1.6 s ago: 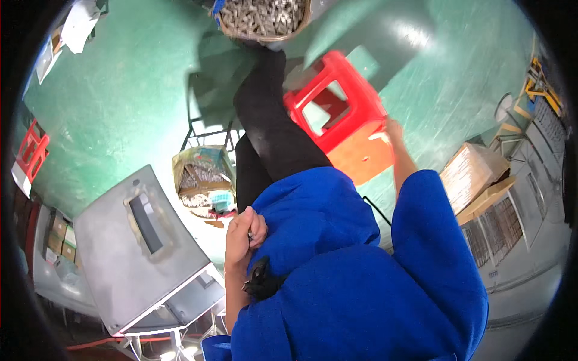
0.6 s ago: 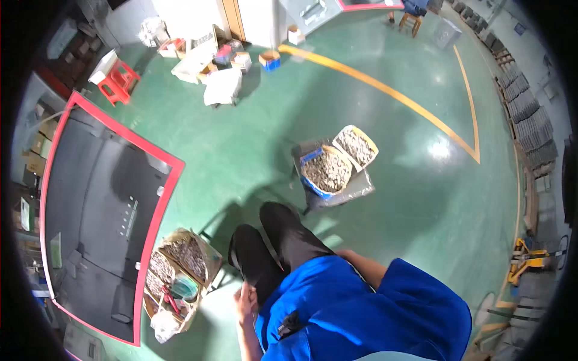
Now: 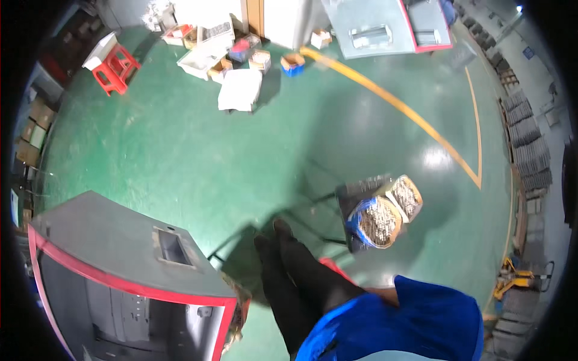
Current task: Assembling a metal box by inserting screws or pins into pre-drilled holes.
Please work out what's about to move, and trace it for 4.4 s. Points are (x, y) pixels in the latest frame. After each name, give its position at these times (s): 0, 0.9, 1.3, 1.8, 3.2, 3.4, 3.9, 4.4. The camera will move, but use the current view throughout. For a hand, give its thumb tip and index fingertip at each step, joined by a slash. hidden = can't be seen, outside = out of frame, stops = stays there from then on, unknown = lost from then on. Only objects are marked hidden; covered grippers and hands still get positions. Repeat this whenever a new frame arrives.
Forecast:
handful of small grey pins: hidden (291, 336) (313, 315) (313, 304) (313, 302) (313, 303) (311, 302) (315, 299)
left hand: (287, 324)/(291, 326) (276, 326)/(286, 327) (305, 305)/(312, 305) (307, 292)/(315, 298) (305, 292)/(319, 288) stops
right hand: (337, 281)/(338, 277) (375, 225)/(371, 225) (375, 200)/(375, 195) (372, 191)/(374, 189) (385, 194)/(382, 190) (395, 193)/(390, 186) (369, 219)/(365, 215) (375, 207)/(370, 202)

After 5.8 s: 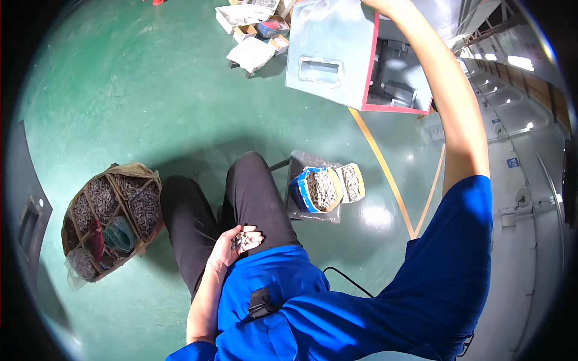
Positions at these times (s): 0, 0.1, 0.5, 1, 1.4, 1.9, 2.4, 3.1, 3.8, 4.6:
grey metal box with red rim: (361, 56) (360, 58) (362, 70) (363, 68) (366, 64) (372, 64) (381, 76) stops
left hand: (238, 225)/(253, 229) (237, 225)/(252, 228) (237, 226)/(251, 228) (233, 225)/(238, 233) (231, 226)/(236, 235) (231, 226)/(240, 233) (222, 226)/(234, 225) (224, 228)/(235, 227) (229, 229)/(236, 231) (234, 205)/(241, 219)
right hand: outside outside/(359, 0) outside/(374, 1) (361, 128)/(368, 117) (312, 139)/(330, 121) (264, 114)/(271, 92) (235, 246)/(234, 242) (235, 247)/(237, 245) (236, 248)/(236, 243) (233, 232)/(235, 230)

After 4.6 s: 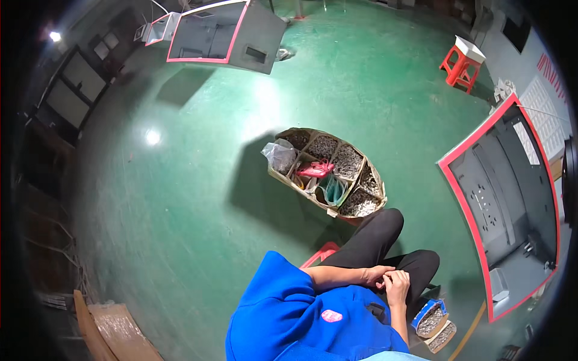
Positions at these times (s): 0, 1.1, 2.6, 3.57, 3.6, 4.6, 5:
grey metal box with red rim: (501, 208) (501, 208) (501, 208) (476, 214) (475, 216) (463, 163) (425, 133)
handful of small grey pins: hidden (377, 277) hidden hidden hidden (416, 246) (403, 240)
left hand: (395, 267)/(390, 277) (392, 272)/(392, 280) (404, 217)/(411, 205) (422, 289)/(419, 293) (422, 290)/(418, 294) (425, 231)/(432, 242) (402, 205)/(411, 209)
right hand: (386, 276)/(388, 277) (414, 280)/(417, 281) (495, 277)/(494, 275) (532, 268)/(533, 268) (531, 269)/(533, 270) (502, 202)/(511, 217) (412, 238)/(416, 236)

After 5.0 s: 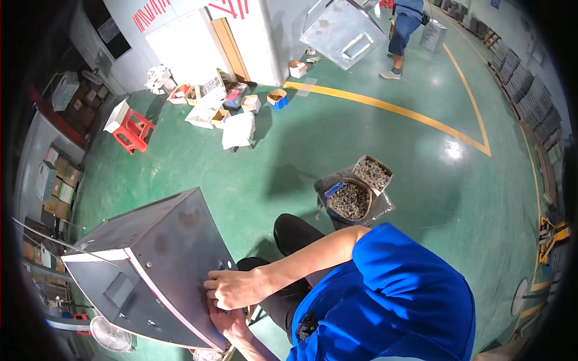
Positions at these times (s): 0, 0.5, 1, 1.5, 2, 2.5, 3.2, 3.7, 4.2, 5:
grey metal box with red rim: (149, 271) (151, 293) (136, 321) (127, 299) (165, 295) (145, 291) (138, 319) (156, 323) (141, 337) (140, 356)
handful of small grey pins: (236, 305) (233, 315) (236, 333) (236, 350) hidden hidden hidden hidden hidden hidden
left hand: (211, 297)/(213, 289) (218, 305)/(219, 299) (221, 327)/(220, 323) (218, 344)/(214, 335) (203, 354)/(201, 350) (198, 356)/(195, 353) outside outside outside outside
right hand: (230, 305)/(228, 299) (219, 309)/(215, 305) (162, 301)/(154, 301) (168, 333)/(157, 326) (234, 211)/(237, 202) (369, 152)/(370, 149) (373, 151)/(372, 149) (288, 249)/(285, 246) (245, 267)/(240, 266) (116, 359)/(113, 355)

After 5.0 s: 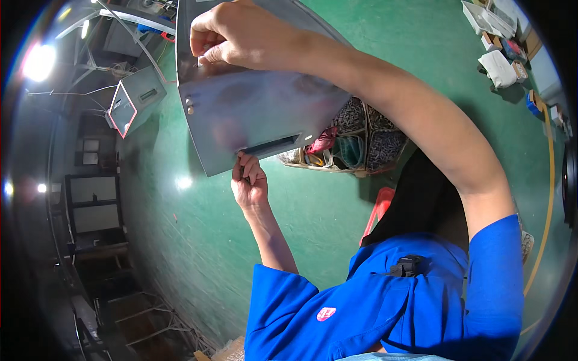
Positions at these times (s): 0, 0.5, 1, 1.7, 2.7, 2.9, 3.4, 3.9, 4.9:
grey metal box with red rim: (257, 90) (252, 86) (242, 99) (269, 63) stops
handful of small grey pins: hidden hidden hidden hidden (423, 225) (422, 223) (419, 218) stops
left hand: (235, 159)/(237, 156) (224, 166)/(227, 157) (221, 166)/(224, 157) (356, 175)/(360, 178) (432, 209)/(437, 213) (434, 209)/(435, 216) (430, 204)/(433, 209) (423, 203)/(428, 207) (425, 203)/(430, 208)
right hand: (200, 61)/(204, 53) (292, 24)/(295, 27) (313, 49)/(316, 48) (418, 169)/(434, 155) (503, 228)/(503, 227) (492, 230)/(496, 228) (502, 237)/(501, 239) unknown

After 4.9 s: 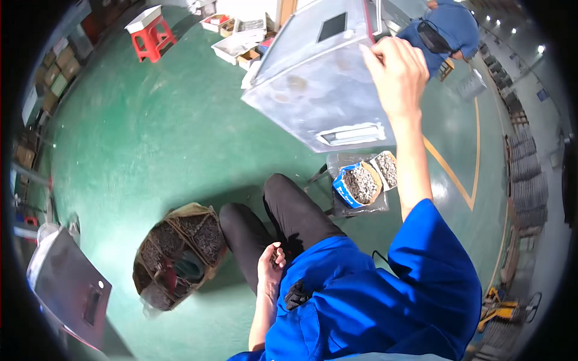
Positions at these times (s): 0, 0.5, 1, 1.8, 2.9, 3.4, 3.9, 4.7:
grey metal box with red rim: (321, 79) (394, 67) (394, 67) (355, 69) (224, 107) (180, 129) (199, 110) (244, 78)
handful of small grey pins: (275, 258) (272, 255) (276, 244) (284, 216) (239, 226) hidden hidden (216, 245)
left hand: (271, 246)/(278, 245) (270, 241)/(275, 242) (281, 224)/(287, 222) (293, 200)/(296, 205) (228, 206)/(233, 209) (223, 218)/(235, 210) (224, 226)/(237, 212) (201, 226)/(209, 224)
right hand: (364, 53)/(377, 56) (450, 128)/(464, 125) (507, 341)/(512, 335) unknown

